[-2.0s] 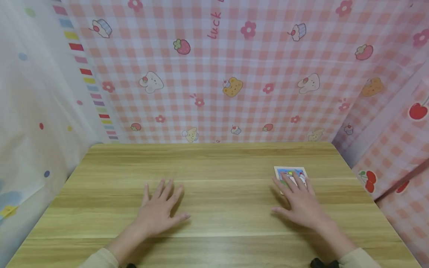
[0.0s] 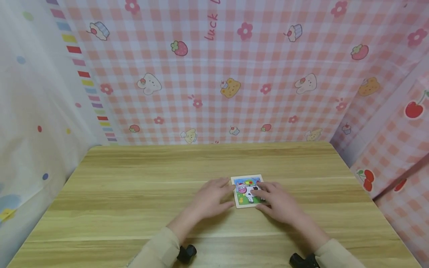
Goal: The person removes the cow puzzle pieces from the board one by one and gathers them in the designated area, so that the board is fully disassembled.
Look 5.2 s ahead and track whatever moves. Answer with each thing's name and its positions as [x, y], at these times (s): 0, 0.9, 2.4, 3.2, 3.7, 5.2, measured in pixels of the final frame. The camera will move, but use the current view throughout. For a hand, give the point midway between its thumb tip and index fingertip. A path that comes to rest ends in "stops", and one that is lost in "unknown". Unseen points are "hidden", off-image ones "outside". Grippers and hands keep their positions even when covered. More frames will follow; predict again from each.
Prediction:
wooden cow puzzle board: [249, 191] [227, 197] stops
blue and pink puzzle piece: [239, 182] [239, 182] [239, 182] [239, 182] [239, 182] [215, 186]
left hand: [233, 192] [215, 201] stops
right hand: [250, 196] [229, 202] [219, 186] [213, 185] stops

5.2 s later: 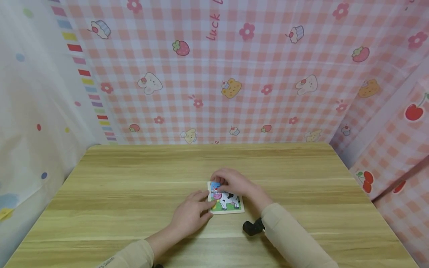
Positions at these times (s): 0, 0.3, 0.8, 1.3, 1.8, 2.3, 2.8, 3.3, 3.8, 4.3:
blue and pink puzzle piece: [215, 186] [214, 185] [218, 184] [235, 182] [255, 181] [271, 180] [272, 177] stops
left hand: [213, 204] [213, 204] [213, 205] [213, 198] [213, 193] [214, 195] [214, 198] stops
right hand: [213, 183] [213, 181] [217, 180] [234, 177] [252, 176] [267, 174] [268, 172] stops

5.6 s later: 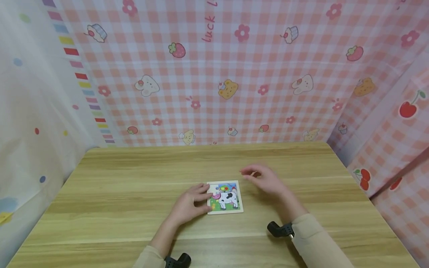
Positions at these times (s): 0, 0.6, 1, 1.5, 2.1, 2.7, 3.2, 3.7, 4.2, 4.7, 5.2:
blue puzzle piece with yellow and red spots: [223, 188] [223, 188] [223, 188] [223, 188] [223, 187] [223, 186] [223, 186] [223, 186] [222, 187] [226, 187] [233, 187]
right hand: [240, 173] [224, 184] [219, 188] [218, 189] [217, 188] [217, 187] [218, 186] [218, 184] [219, 182] [224, 183] [232, 183]

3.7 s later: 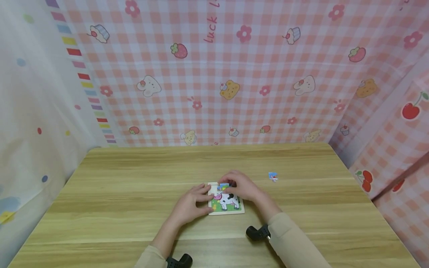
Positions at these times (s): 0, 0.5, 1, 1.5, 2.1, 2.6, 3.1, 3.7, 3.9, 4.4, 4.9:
blue puzzle piece with yellow and red spots: [224, 187] [223, 188] [227, 188] [234, 188] [256, 188] [273, 186] [282, 182] [285, 177] stops
right hand: [219, 184] [220, 183] [225, 183] [233, 184] [254, 183] [270, 180] [280, 176] [282, 171] stops

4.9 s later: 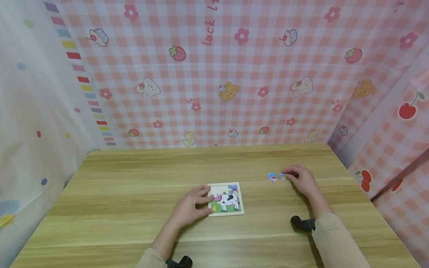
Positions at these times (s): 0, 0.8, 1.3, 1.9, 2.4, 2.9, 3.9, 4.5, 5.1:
right hand: [280, 172] [284, 170] [265, 175] [245, 183] [233, 189] [229, 191] stops

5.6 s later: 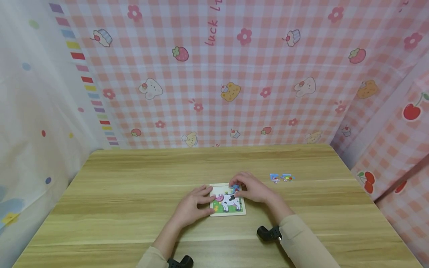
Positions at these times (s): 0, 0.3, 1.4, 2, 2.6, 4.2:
blue puzzle piece with cow tail: [236, 188] [236, 188] [235, 188] [236, 189] [247, 189] [299, 182]
right hand: [230, 188] [230, 186] [231, 184] [233, 184] [244, 184] [295, 176]

